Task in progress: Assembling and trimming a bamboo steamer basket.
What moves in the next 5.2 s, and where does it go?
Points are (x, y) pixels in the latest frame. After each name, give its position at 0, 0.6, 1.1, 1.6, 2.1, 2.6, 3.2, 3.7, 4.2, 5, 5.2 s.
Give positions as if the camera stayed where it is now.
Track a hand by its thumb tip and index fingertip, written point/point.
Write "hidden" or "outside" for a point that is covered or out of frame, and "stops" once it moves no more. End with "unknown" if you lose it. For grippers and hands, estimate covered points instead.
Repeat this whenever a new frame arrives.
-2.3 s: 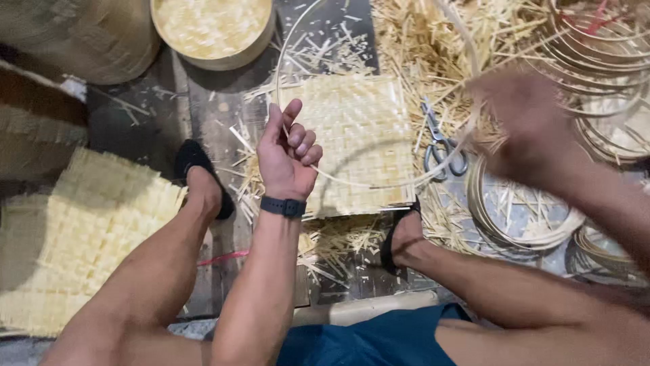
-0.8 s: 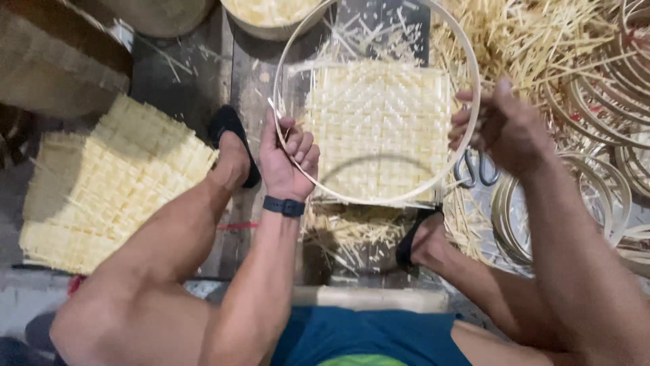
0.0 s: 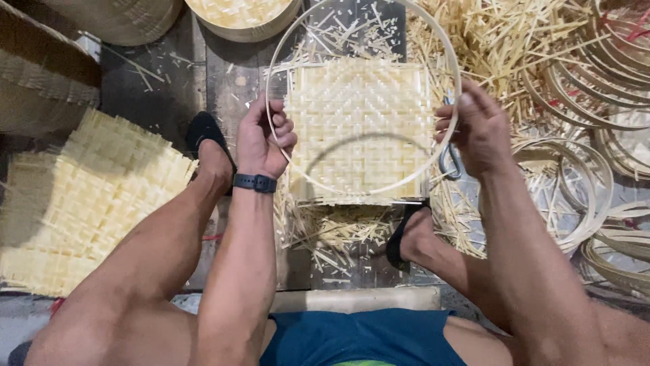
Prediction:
bamboo hoop: (363, 96) (357, 131) (361, 129) (359, 133) (359, 134) (374, 111) (361, 121) (361, 133) (361, 133) (373, 141) (363, 162)
woven bamboo mat: (359, 132) (359, 132) (359, 132) (359, 132) (359, 132) (376, 108) (362, 118) (361, 131) (361, 131) (373, 141) (363, 162)
round wooden mold: hidden hidden hidden hidden hidden hidden hidden hidden hidden (371, 141) (363, 161)
left hand: (269, 98)/(279, 96) (293, 135)/(286, 121) (293, 139)/(287, 135) (295, 142)/(288, 139) (297, 136)/(286, 122) (361, 58)/(358, 57) (355, 75)/(342, 94) (277, 105)/(278, 107) (265, 115)/(267, 134) (301, 116)/(310, 121) (304, 118)/(284, 120)
right hand: (463, 95)/(456, 83) (417, 131)/(422, 119) (416, 131)/(422, 126) (415, 134)/(420, 130) (417, 136)/(426, 130) (335, 185)/(338, 154) (380, 60)/(384, 71) (444, 85)/(446, 93) (460, 131)/(465, 132) (450, 123)/(428, 134) (441, 141)/(441, 138)

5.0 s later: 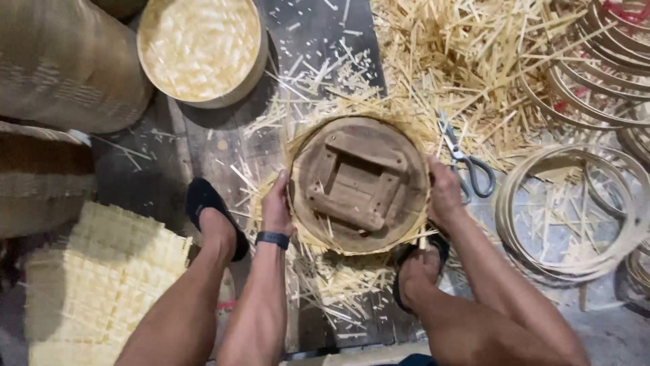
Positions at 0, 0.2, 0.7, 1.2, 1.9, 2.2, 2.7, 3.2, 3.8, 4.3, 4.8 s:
bamboo hoop: (359, 184) (355, 201) (357, 198) (360, 195) (353, 197) (353, 195) (349, 194) (352, 198) (353, 201) (345, 196) (347, 200)
woven bamboo mat: (359, 184) (355, 201) (357, 198) (360, 195) (353, 197) (353, 195) (349, 194) (352, 198) (353, 201) (345, 196) (347, 200)
round wooden mold: (357, 183) (355, 200) (356, 198) (359, 195) (353, 196) (353, 194) (349, 194) (352, 197) (353, 200) (344, 196) (346, 199)
blue-grey scissors: (459, 157) (459, 157) (459, 177) (429, 195) (429, 171) (431, 171) (430, 169) (430, 172) (399, 159) stops
left hand: (283, 171)/(295, 170) (289, 168)/(272, 170) (324, 162)/(301, 164) (312, 170)/(287, 148) (383, 223)/(344, 171) (374, 229)/(350, 168) (389, 204)/(355, 160) (387, 231)/(373, 173) (372, 247)/(384, 189) (391, 201)/(354, 177) (386, 226)/(361, 189)
right hand: (436, 156)/(416, 167) (433, 171)/(435, 164) (458, 203)/(468, 194) (431, 212)/(453, 205) (434, 183)/(452, 172) (442, 183)/(455, 176) (439, 192)/(450, 176) (440, 184)/(452, 173) (427, 178)/(439, 159) (416, 174)/(432, 155) (423, 171)/(429, 161)

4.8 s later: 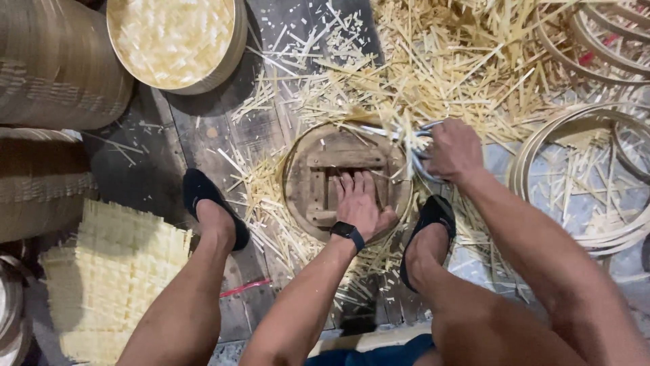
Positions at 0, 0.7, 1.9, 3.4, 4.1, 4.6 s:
blue-grey scissors: (408, 138) (429, 142) (406, 140) (435, 126) (464, 127) (464, 127)
left hand: (390, 210)/(363, 171) (363, 237)/(368, 191) (378, 212)/(359, 160) (341, 224)/(368, 215) (378, 137)/(366, 134) (293, 153)/(288, 155)
right hand: (431, 147)/(438, 136) (439, 158)/(455, 138) (420, 153)/(438, 142) (441, 148)/(452, 143) (404, 189)/(409, 191) (397, 202)/(403, 199)

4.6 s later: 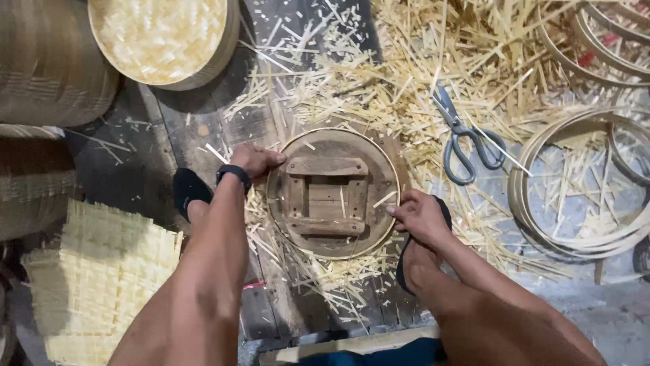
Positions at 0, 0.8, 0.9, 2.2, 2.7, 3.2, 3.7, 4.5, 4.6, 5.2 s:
bamboo hoop: (333, 193) (336, 174) (338, 176) (301, 158) (332, 170) (339, 160) (271, 35) (150, 1) stops
woven bamboo mat: hidden hidden hidden (302, 160) (332, 172) (340, 163) (272, 37) (151, 4) stops
round wooden mold: (332, 194) (337, 171) (340, 173) (354, 175) stops
left hand: (282, 156)/(278, 158) (304, 230)/(298, 231) (306, 231)/(302, 233) (206, 141)/(219, 143) (403, 193)/(386, 168) (385, 238)/(387, 206) (257, 123)/(263, 115) (190, 70)/(172, 42) (190, 69)/(138, 71) (146, 37)/(162, 53)
right hand: (388, 208)/(395, 205) (394, 204)/(400, 204) (398, 201)/(405, 197) (420, 181)/(388, 189) (402, 163)/(415, 162) (406, 208)/(411, 209) (447, 201)/(449, 188) (432, 220)/(434, 206) (435, 220)/(436, 207) (426, 219)/(426, 208)

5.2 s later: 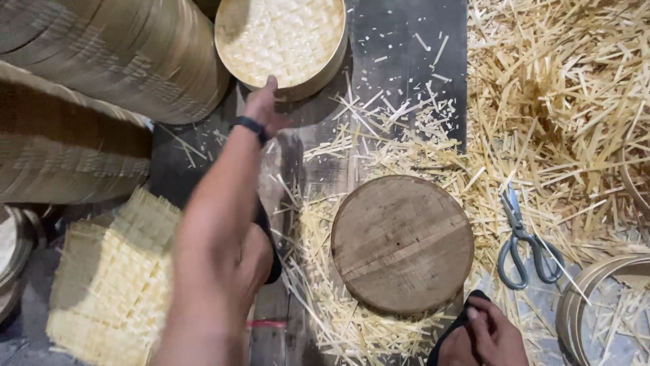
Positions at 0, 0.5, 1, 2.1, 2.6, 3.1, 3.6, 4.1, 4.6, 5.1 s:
round wooden mold: (402, 244) (395, 239) (381, 274) (381, 274) (381, 274) hidden hidden hidden hidden hidden
woven bamboo mat: (142, 254) (155, 262) (123, 196) (389, 251) (398, 255) (390, 250) (391, 258) stops
bamboo hoop: hidden hidden hidden hidden hidden hidden outside outside (488, 268) outside
left hand: (269, 76)/(271, 89) (240, 264)/(234, 229) (308, 326)/(321, 283) (324, 246)/(313, 249) (342, 266)/(341, 269) (325, 246)/(312, 246) (276, 225)/(254, 218) (424, 289)/(439, 269) (345, 261)/(363, 276) outside
right hand: (472, 316)/(473, 304) (438, 281)/(423, 291) (461, 290)/(446, 289) (390, 297)/(392, 262) (391, 295)/(394, 258) (532, 301)/(564, 291) outside outside outside outside

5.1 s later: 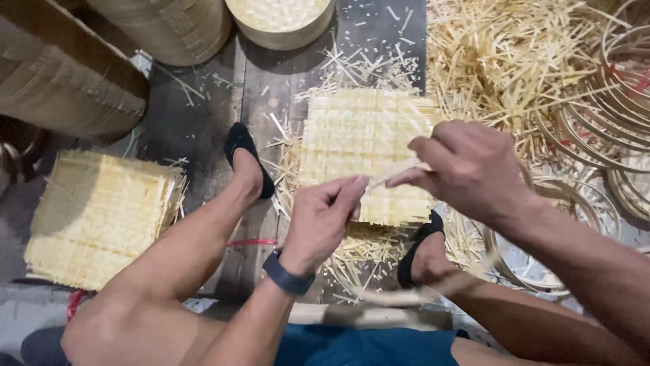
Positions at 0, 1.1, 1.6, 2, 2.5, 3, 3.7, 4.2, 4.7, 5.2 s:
bamboo hoop: (432, 229) (407, 229) (413, 197) (384, 119) (395, 198) (411, 266) (409, 262) (369, 177) (366, 183) (365, 209)
left hand: (364, 182)/(370, 186) (334, 166)/(339, 194) (324, 157)/(335, 186) (276, 136)/(294, 161) (338, 144)/(336, 167) (331, 206)/(333, 225) (325, 210)/(329, 231) (275, 162)/(288, 177) (275, 142)/(271, 164) (279, 148)/(274, 170)
right hand: (396, 183)/(422, 153) (369, 160)/(415, 171) (433, 109)/(449, 149) (487, 125)/(460, 133) (387, 148)/(400, 118) (350, 208)/(376, 198) (356, 192)/(398, 200) (449, 127)/(431, 153) (444, 132)/(458, 153) (422, 171)/(410, 146)

